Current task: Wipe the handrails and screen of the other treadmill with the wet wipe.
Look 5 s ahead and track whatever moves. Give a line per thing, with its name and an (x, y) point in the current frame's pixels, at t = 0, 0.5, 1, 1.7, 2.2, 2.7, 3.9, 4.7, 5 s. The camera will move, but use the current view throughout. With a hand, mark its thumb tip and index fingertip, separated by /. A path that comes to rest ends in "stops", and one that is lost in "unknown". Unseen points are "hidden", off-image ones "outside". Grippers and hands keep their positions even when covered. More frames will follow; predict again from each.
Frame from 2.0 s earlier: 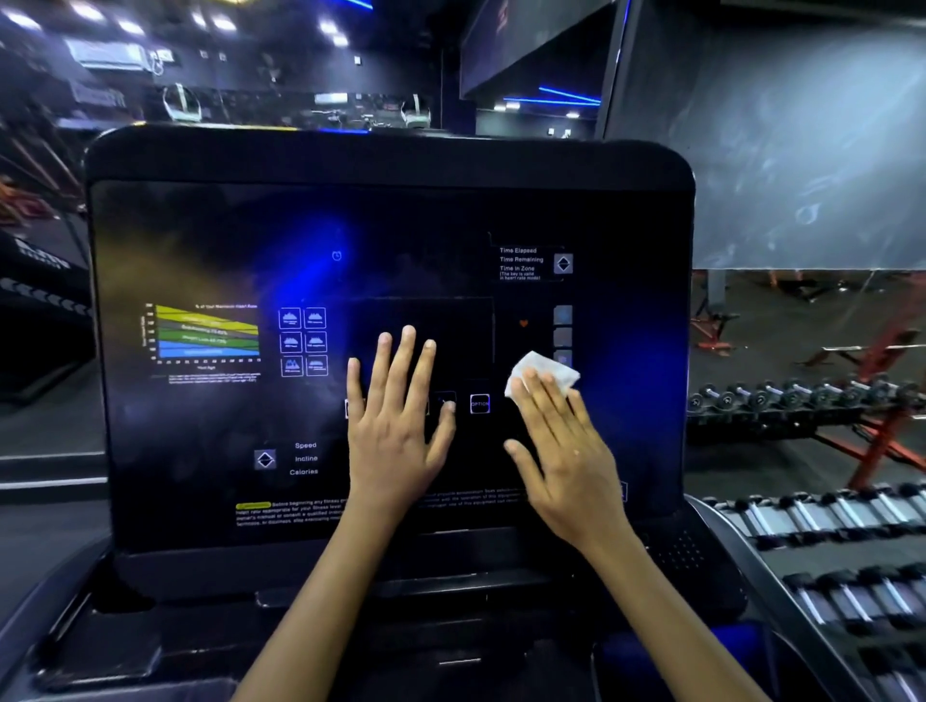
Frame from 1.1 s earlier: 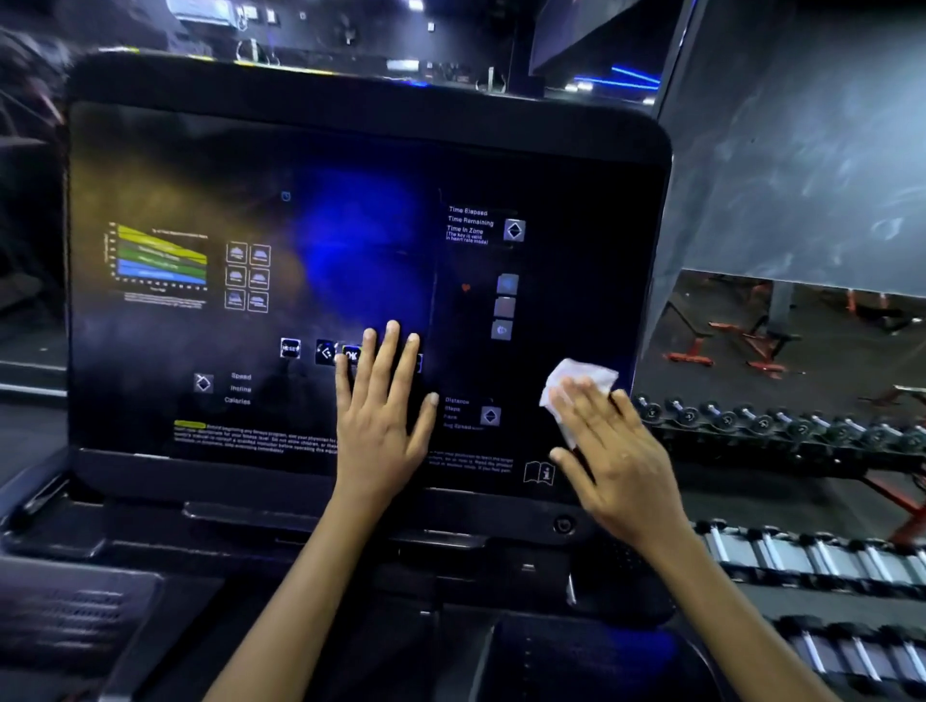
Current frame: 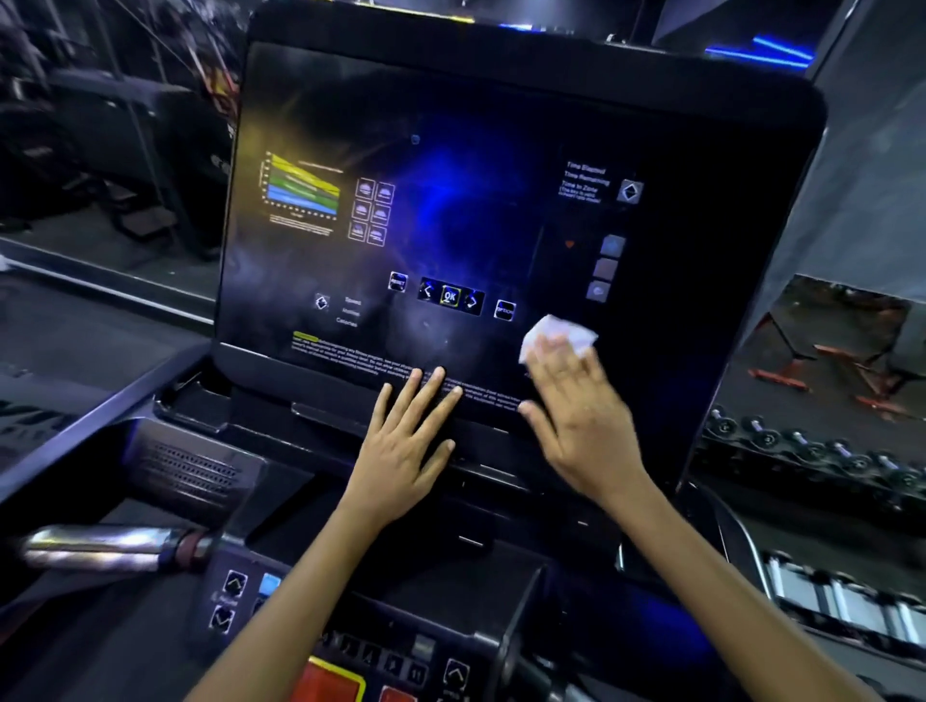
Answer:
white wet wipe: (557, 342) (503, 369) (500, 305) (434, 305) (395, 325) (333, 362) (259, 366) (337, 389) (333, 389)
left hand: (450, 434)/(454, 382) (441, 440)/(448, 389) (398, 444)/(392, 387) (337, 468)/(336, 413) (290, 500)/(281, 441) (263, 505)/(277, 492) (254, 511)/(278, 499) stops
right hand: (531, 389)/(544, 338) (500, 412)/(493, 370) (484, 359)/(484, 316) (424, 349)/(422, 306) (388, 379)/(385, 335) (340, 392)/(329, 365) (283, 405)/(288, 389) (342, 439)/(353, 404) (333, 436)/(354, 402)

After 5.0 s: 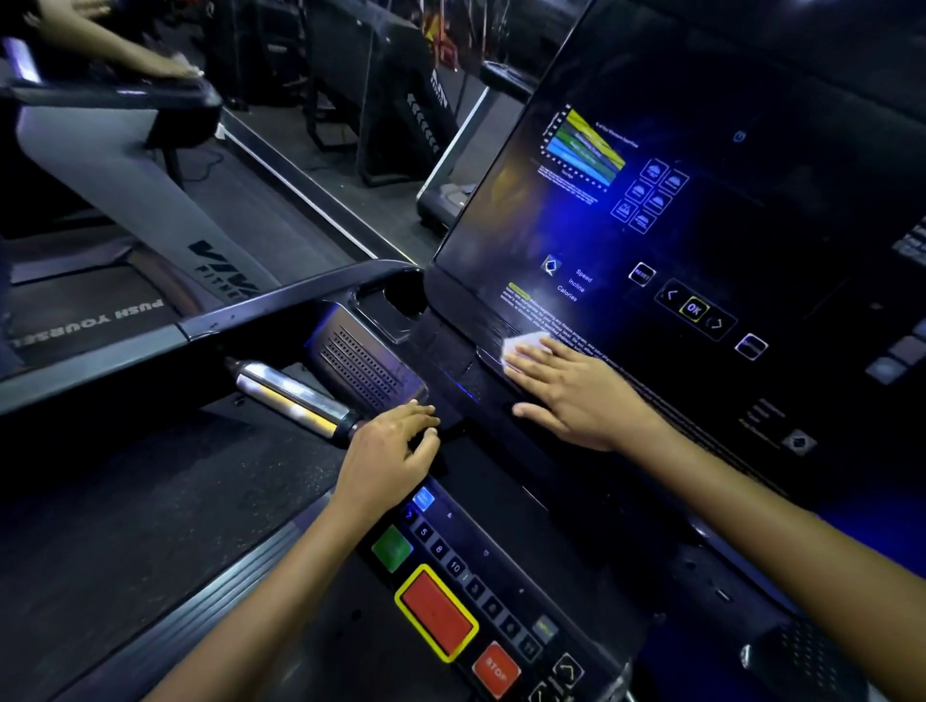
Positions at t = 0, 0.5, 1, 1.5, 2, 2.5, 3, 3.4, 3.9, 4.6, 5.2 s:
white wet wipe: (524, 350) (566, 396) (588, 413) (590, 407) (570, 368) (678, 481) (705, 520) (766, 580) (830, 607) (790, 577) (661, 446)
left hand: (431, 429)/(437, 425) (432, 429)/(437, 425) (435, 430)/(435, 424) (436, 431)/(434, 423) (438, 431)/(436, 423) (464, 458)/(452, 440) (530, 533)/(515, 527) (528, 531)/(517, 522) (526, 525)/(517, 514) (528, 526)/(518, 516) (531, 533)/(523, 523)
right hand: (516, 394)/(529, 370) (545, 442)/(552, 394) (564, 458)/(567, 408) (569, 451)/(575, 408) (548, 407)/(560, 377) (651, 520)/(652, 477) (679, 554)/(681, 499) (734, 612)/(744, 555) (773, 624)/(829, 588) (735, 611)/(777, 559) (635, 484)/(640, 436)

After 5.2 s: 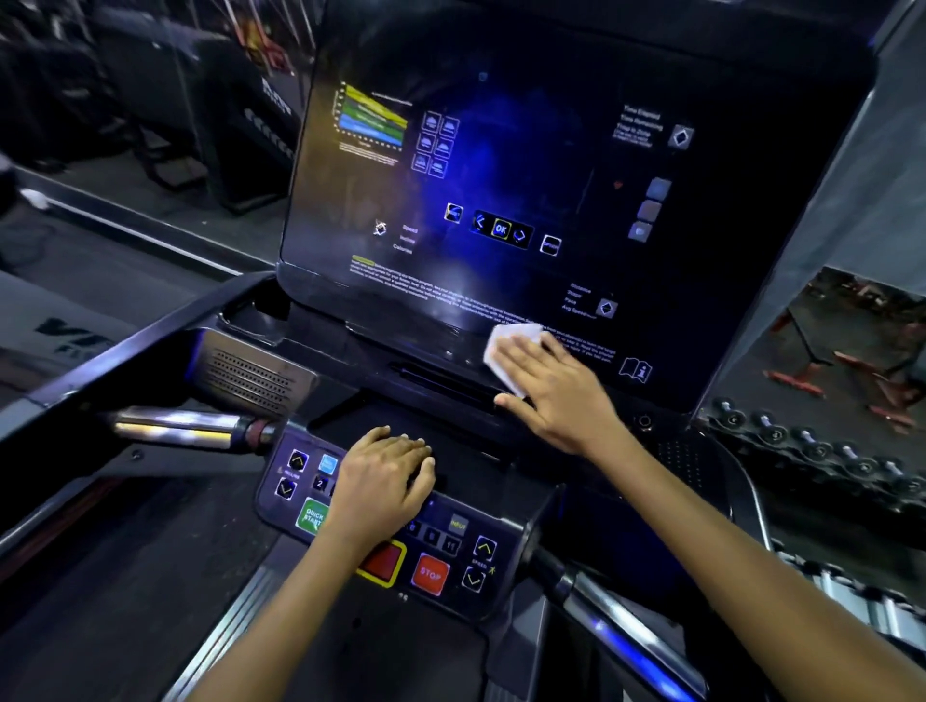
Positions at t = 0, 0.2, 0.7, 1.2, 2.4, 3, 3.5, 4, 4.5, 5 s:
white wet wipe: (511, 347) (499, 333) (430, 290) (363, 294) (402, 311) (455, 405) (365, 486) (319, 455) (290, 467) (362, 490)
left hand: (427, 455)/(426, 454) (427, 455)/(426, 455) (359, 412)/(355, 416) (325, 412)/(329, 408) (321, 418)/(330, 417) (321, 435)/(317, 457) (285, 440)/(334, 407) (278, 424)/(317, 402) (277, 422)/(317, 402) (275, 440)/(317, 399)
right hand: (494, 383)/(499, 348) (476, 382)/(486, 342) (412, 341)/(423, 307) (353, 347)/(368, 311) (388, 357)/(399, 335) (471, 419)/(454, 408) (370, 510)/(370, 483) (316, 482)/(322, 450) (248, 498)/(291, 460) (331, 509)/(370, 485)

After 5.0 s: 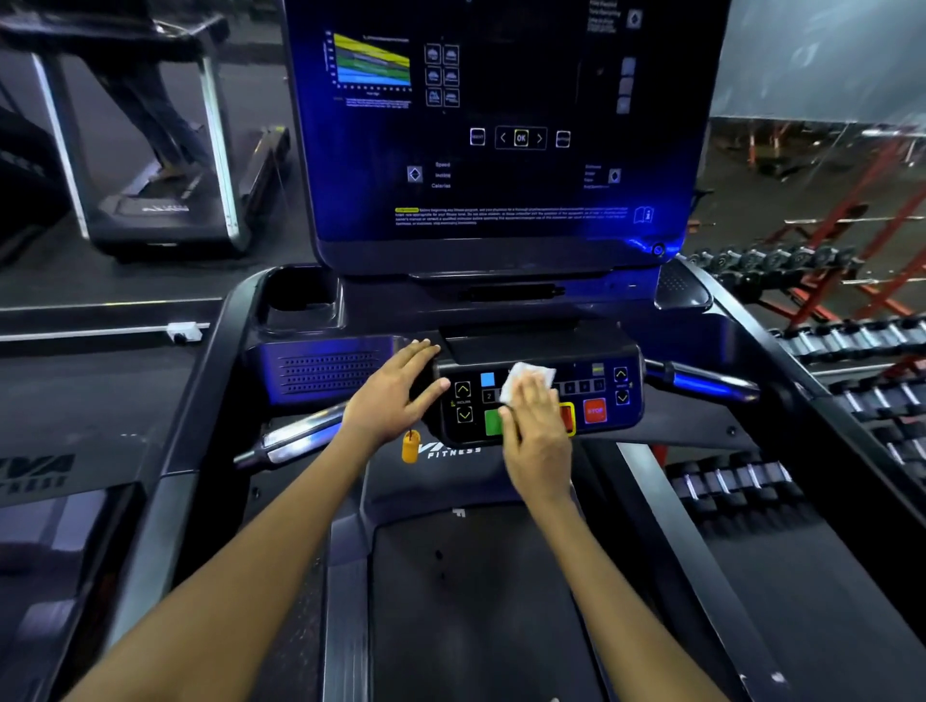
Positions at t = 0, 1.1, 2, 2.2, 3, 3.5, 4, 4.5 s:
white wet wipe: (525, 382) (569, 376) (630, 392) (624, 340) (721, 379) (740, 384) (692, 373) (646, 353)
left hand: (447, 379)/(434, 343) (545, 393)/(515, 352) (545, 389)/(513, 352) (545, 389)/(512, 352) (657, 378)/(624, 344) (650, 379)/(622, 345) (648, 378)/(625, 344) (643, 385)/(618, 344)
right hand: (514, 405)/(524, 379) (584, 380)/(575, 363) (629, 421)/(633, 387) (628, 359)/(628, 332) (719, 402)/(718, 376) (715, 405)/(737, 381) (704, 383)/(688, 363) (655, 364)/(645, 345)

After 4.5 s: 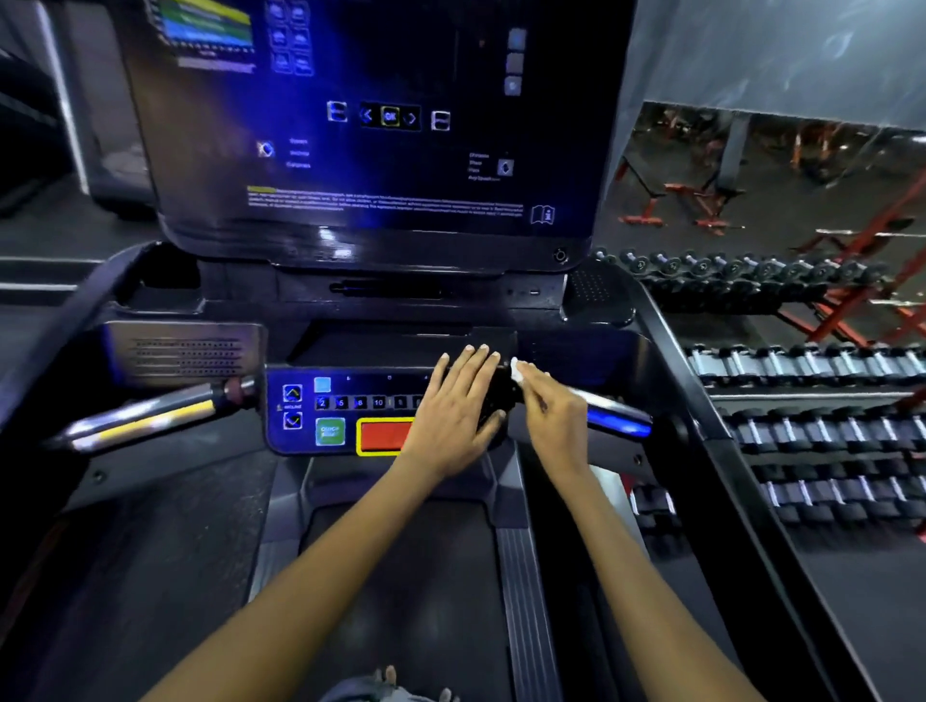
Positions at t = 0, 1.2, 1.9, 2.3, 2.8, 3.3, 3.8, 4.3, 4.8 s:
white wet wipe: (517, 371) (120, 421) (85, 383) (112, 293) (107, 276) (116, 259) (171, 364) (177, 368) (250, 358)
left hand: (499, 407)/(486, 358) (71, 457)/(15, 394) (10, 385)/(26, 378) (67, 375)/(41, 353) (66, 370)/(33, 347) (54, 362)/(27, 339) (36, 370)/(37, 369) (42, 373)/(31, 362) (41, 375)/(29, 365)
right hand: (525, 384)/(517, 362) (128, 431)/(126, 414) (96, 386)/(90, 391) (102, 303)/(118, 295) (112, 283)/(113, 289) (111, 269)/(121, 264) (214, 361)/(184, 372) (201, 369)/(191, 371) (248, 369)/(272, 372)

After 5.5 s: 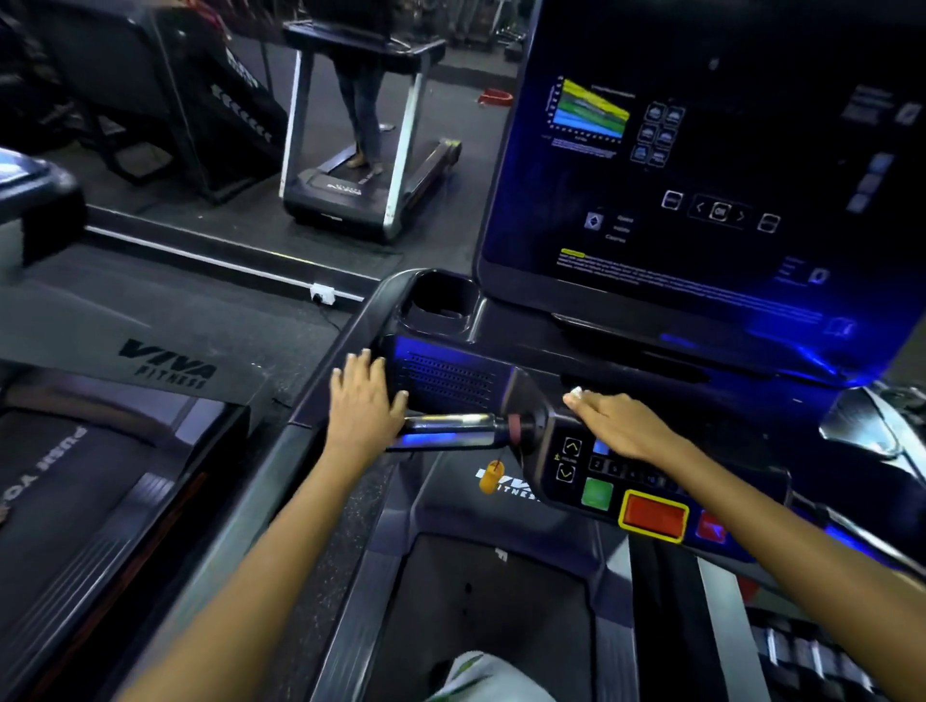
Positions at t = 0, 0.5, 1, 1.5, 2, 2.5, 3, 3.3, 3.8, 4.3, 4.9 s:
white wet wipe: (576, 392) (574, 391) (572, 389) (517, 336) (561, 363) (545, 335) (663, 373) (703, 389) (762, 400) (797, 428) (784, 452)
left hand: (398, 389)/(372, 354) (582, 404)/(564, 385) (590, 408)/(565, 393) (554, 424)/(510, 419) (552, 428)/(512, 418) (551, 426)/(507, 420) (603, 413)/(560, 393) (658, 426)/(628, 432) (663, 426)/(632, 427) (722, 430)/(680, 420) (717, 432)/(683, 419)
right hand: (567, 393)/(566, 397) (644, 401)/(651, 411) (577, 390)/(582, 405) (555, 362)/(526, 347) (597, 381)/(570, 360) (577, 363)/(545, 337) (692, 387)/(667, 370) (716, 387)/(710, 389) (776, 402)/(761, 393) (803, 424)/(796, 432) (794, 452)/(784, 459)

